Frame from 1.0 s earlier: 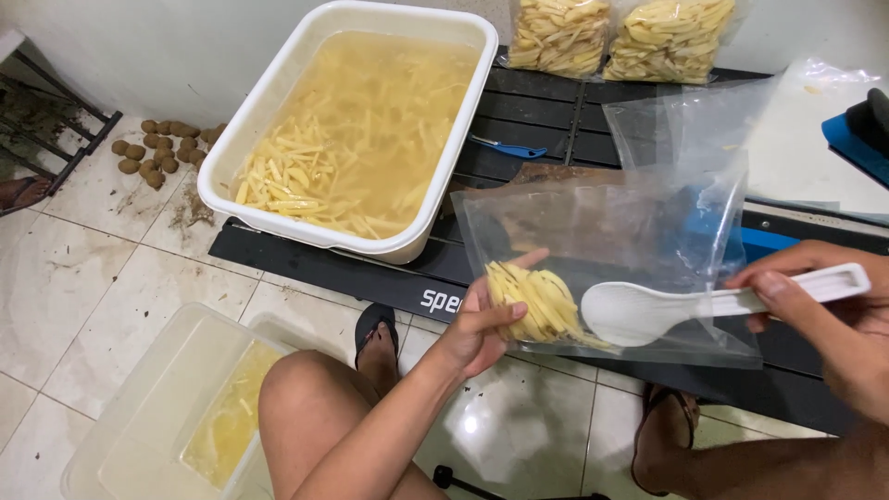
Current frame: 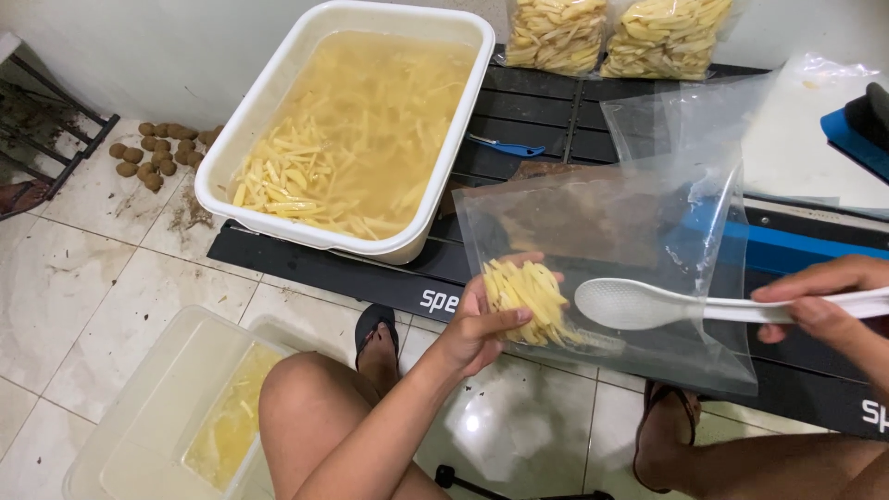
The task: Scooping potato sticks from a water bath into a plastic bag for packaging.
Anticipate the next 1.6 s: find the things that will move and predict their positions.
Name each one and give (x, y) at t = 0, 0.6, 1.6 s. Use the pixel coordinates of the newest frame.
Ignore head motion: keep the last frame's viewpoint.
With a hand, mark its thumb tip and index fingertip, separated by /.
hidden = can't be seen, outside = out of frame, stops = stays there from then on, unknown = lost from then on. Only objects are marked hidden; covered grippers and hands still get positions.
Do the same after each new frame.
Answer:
right hand: (786, 302)/(752, 297) (777, 306)/(741, 297) (748, 313)/(718, 301)

